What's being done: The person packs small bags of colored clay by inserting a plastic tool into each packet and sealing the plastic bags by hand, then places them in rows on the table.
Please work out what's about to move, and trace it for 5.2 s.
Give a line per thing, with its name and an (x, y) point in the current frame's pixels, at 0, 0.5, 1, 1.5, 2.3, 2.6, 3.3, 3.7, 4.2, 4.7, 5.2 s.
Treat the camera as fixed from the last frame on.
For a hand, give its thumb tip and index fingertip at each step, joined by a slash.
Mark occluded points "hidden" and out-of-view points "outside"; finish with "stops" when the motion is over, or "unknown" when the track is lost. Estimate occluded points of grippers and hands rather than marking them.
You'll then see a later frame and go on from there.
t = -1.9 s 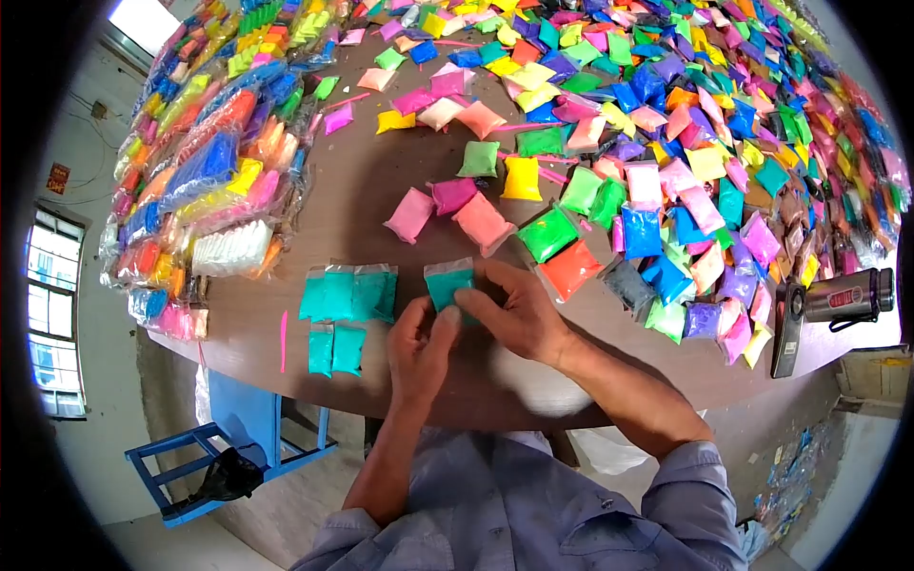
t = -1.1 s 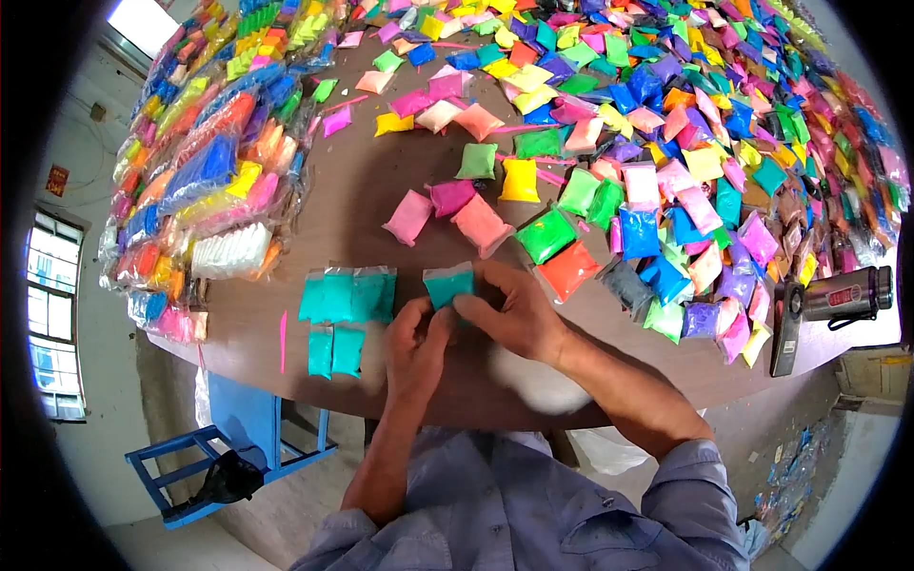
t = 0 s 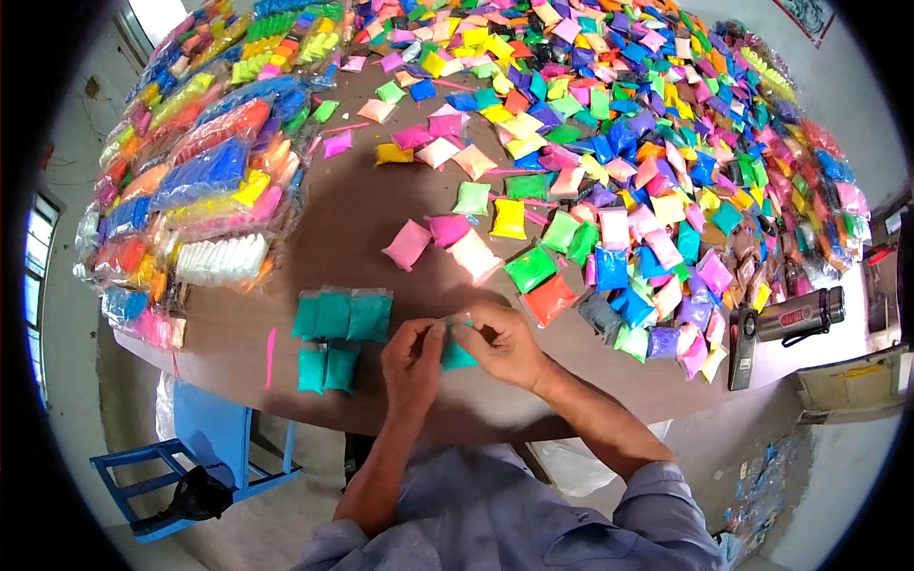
teal clay packet: (457, 345) (470, 376) (467, 371) (471, 364) (476, 360) (477, 361) (469, 371) (468, 367) (473, 363) (464, 366) (478, 404)
left hand: (438, 328)/(440, 326) (463, 356)/(463, 353) (465, 365)/(457, 358) (463, 364)/(460, 357) (466, 367)/(463, 356) (466, 366)/(463, 353) (460, 357)/(459, 352) (459, 358)/(458, 353) (458, 362)/(461, 357) (451, 360)/(454, 358) (458, 406)/(459, 394)
right hand: (458, 333)/(457, 330) (476, 369)/(474, 362) (483, 366)/(480, 356) (485, 360)/(486, 351) (491, 360)/(494, 346) (485, 363)/(488, 349) (481, 367)/(481, 358) (487, 366)/(487, 356) (493, 361)/(489, 358) (562, 370)/(560, 361) (491, 417)/(497, 396)

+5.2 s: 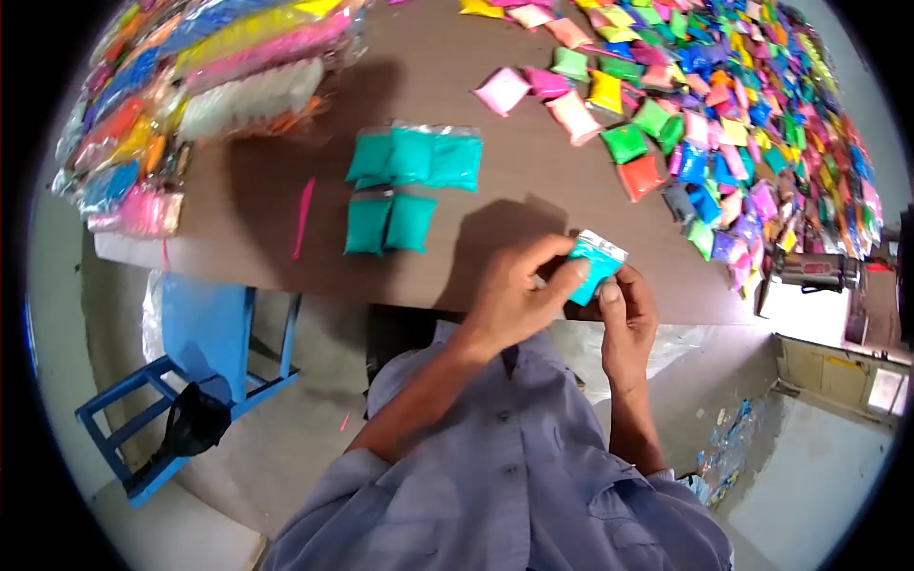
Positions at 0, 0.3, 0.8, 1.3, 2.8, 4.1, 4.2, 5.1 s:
teal clay packet: (594, 267) (561, 285) (533, 298) (529, 295) (554, 264) (608, 250) (610, 249) (589, 268)
pink plastic clay knife: (303, 217) (303, 217) (303, 217) (303, 217) (305, 213) (487, 284) (506, 299) (574, 275)
left hand: (581, 265)/(577, 253) (547, 279)/(539, 273) (529, 269)/(523, 266) (525, 278)/(521, 267) (304, 228)/(288, 222) (485, 298)/(488, 287) (502, 310)/(505, 303) (565, 275)/(570, 270)
right hand: (606, 284)/(606, 262) (569, 292)/(564, 280) (547, 296)/(542, 285) (554, 281)/(547, 277) (584, 258)/(588, 246) (617, 285)/(623, 268) (618, 280)/(624, 265) (596, 304)/(601, 294)

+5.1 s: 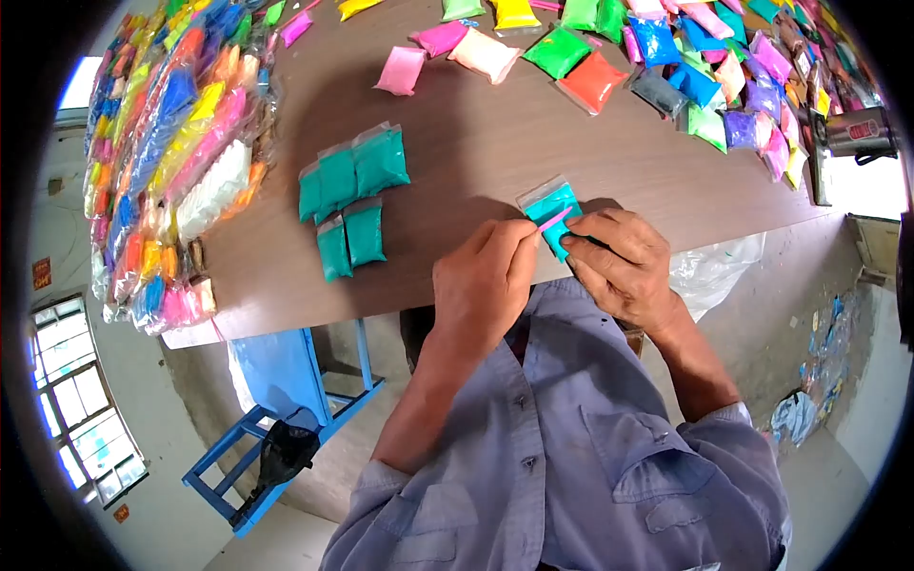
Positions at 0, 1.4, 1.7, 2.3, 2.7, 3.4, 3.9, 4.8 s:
teal clay packet: (553, 216) (555, 217) (557, 216) (556, 215) (559, 218) (706, 176) (562, 224) (619, 193)
pink plastic clay knife: (541, 228) (521, 212) (522, 217) (526, 187) (516, 165) (568, 238) (518, 226) (554, 274)
left hand: (522, 236)/(525, 229) (504, 224)/(503, 222) (510, 226)/(508, 226) (513, 198)/(512, 194) (505, 174)/(501, 170) (552, 245)/(553, 239) (505, 235)/(502, 228) (537, 278)/(535, 276)
right hand: (580, 255)/(575, 243) (577, 251)/(574, 243) (575, 249)/(574, 239) (578, 247)/(575, 240) (587, 249)/(585, 242) (717, 212)/(721, 198) (587, 256)/(587, 247) (643, 224)/(646, 213)

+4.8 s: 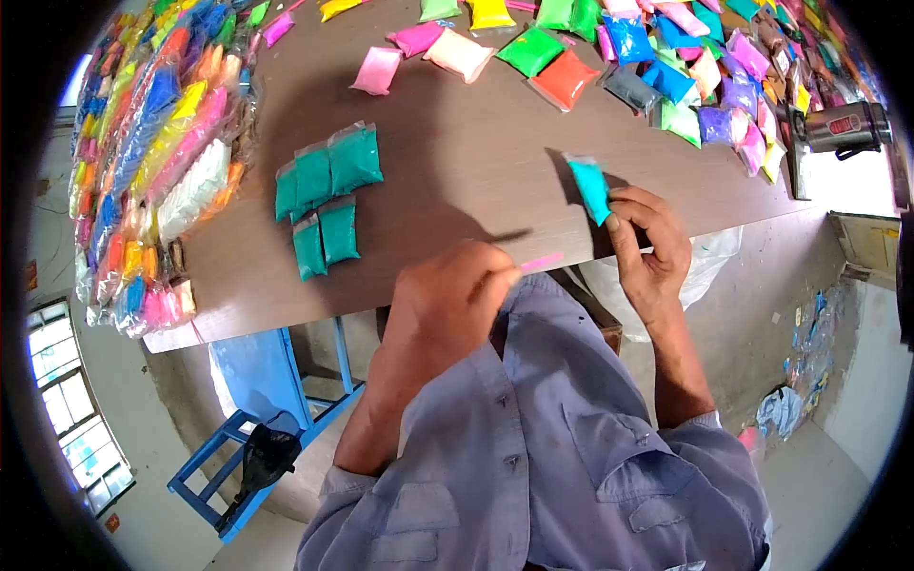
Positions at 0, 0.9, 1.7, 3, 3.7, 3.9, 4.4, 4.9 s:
teal clay packet: (590, 187) (568, 192) (566, 189) (571, 192) (573, 192) (572, 192) (552, 197) (553, 193)
pink plastic clay knife: (526, 268) (550, 213) (536, 190) (521, 181) (554, 221) (518, 198) stops
left hand: (508, 271)/(505, 269) (536, 223)/(537, 212) (527, 194)/(523, 195) (519, 191)/(511, 195) (550, 229)/(542, 233) (512, 208)/(504, 212) stops
right hand: (615, 218)/(617, 207) (593, 221)/(595, 206) (590, 217)/(594, 204) (590, 211)/(590, 192) (596, 207)/(593, 195) (595, 206)/(594, 196) (587, 202)/(584, 187) (582, 202)/(585, 191)

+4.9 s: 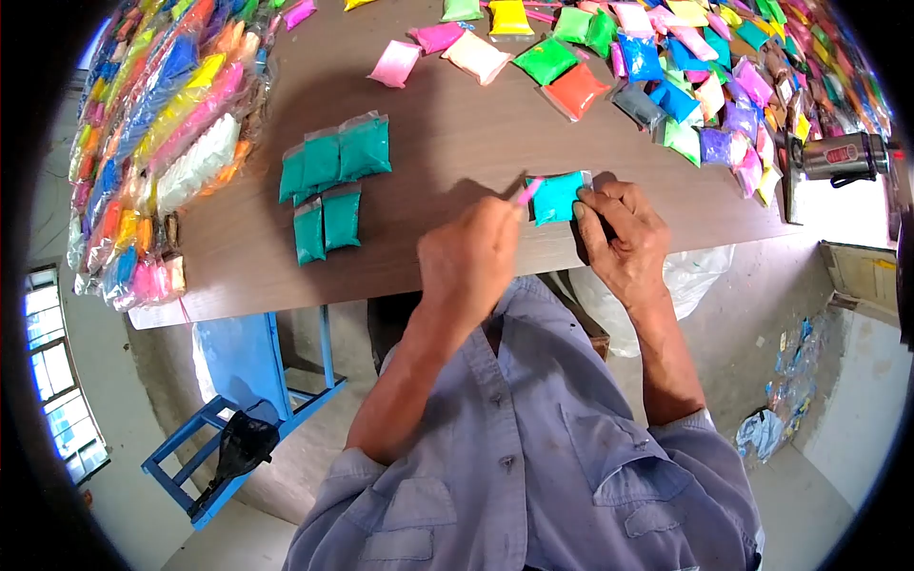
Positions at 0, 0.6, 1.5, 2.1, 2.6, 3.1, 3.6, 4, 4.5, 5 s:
teal clay packet: (557, 197) (557, 195) (402, 207) (385, 208) stops
pink plastic clay knife: (518, 201) (416, 204) (231, 236) (230, 237) (234, 237) (234, 233) stops
left hand: (515, 214)/(507, 218) (408, 218)/(406, 222) (228, 241)/(236, 245) (229, 244)/(237, 247) (231, 242)/(240, 244) (232, 239)/(242, 247) (233, 240)/(245, 249) (235, 241)/(245, 247) (235, 238)/(244, 246) (235, 236)/(242, 240)
right hand: (583, 208)/(587, 197) (586, 210)/(590, 196) (401, 243)/(383, 220) (383, 234)/(364, 216) (400, 230)/(389, 205) (407, 223)/(395, 195) (513, 173)/(505, 149) (578, 78)/(577, 55) outside (561, 18)/(560, 5)

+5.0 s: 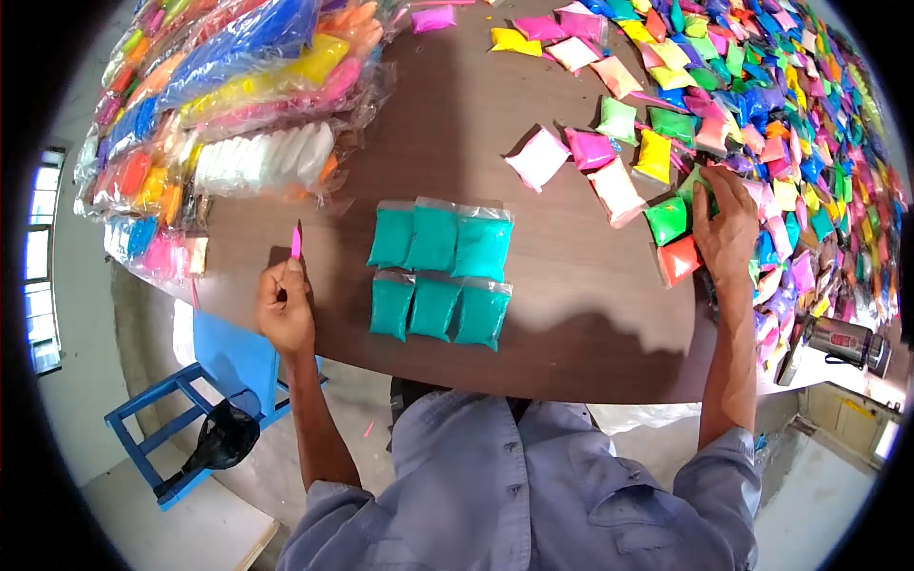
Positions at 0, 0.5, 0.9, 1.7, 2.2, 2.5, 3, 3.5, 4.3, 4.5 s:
pink plastic clay knife: (296, 254) (292, 256) (293, 255) (292, 256) (292, 254) (293, 255) (304, 268) (317, 283) stops
teal clay packet: hidden hidden hidden (703, 128) (701, 128) (715, 120) (662, 300) (650, 324) (597, 354) (601, 356)
left hand: (292, 265)/(297, 270) (289, 266)/(296, 273) (289, 264)/(295, 273) (288, 264)/(295, 272) (287, 265)/(293, 274) (287, 265)/(295, 274) (302, 269)/(301, 271) (352, 345)/(342, 331) (612, 352)/(592, 357) (624, 353)/(598, 354)
right hand: (701, 187)/(705, 171) (706, 190)/(712, 174) (714, 140)/(711, 115) (802, 200)/(801, 188) (722, 142)/(717, 120) (737, 142)/(738, 120) (678, 318)/(671, 292) (665, 338)/(649, 324) (628, 352)/(619, 347) (629, 351)/(622, 347)

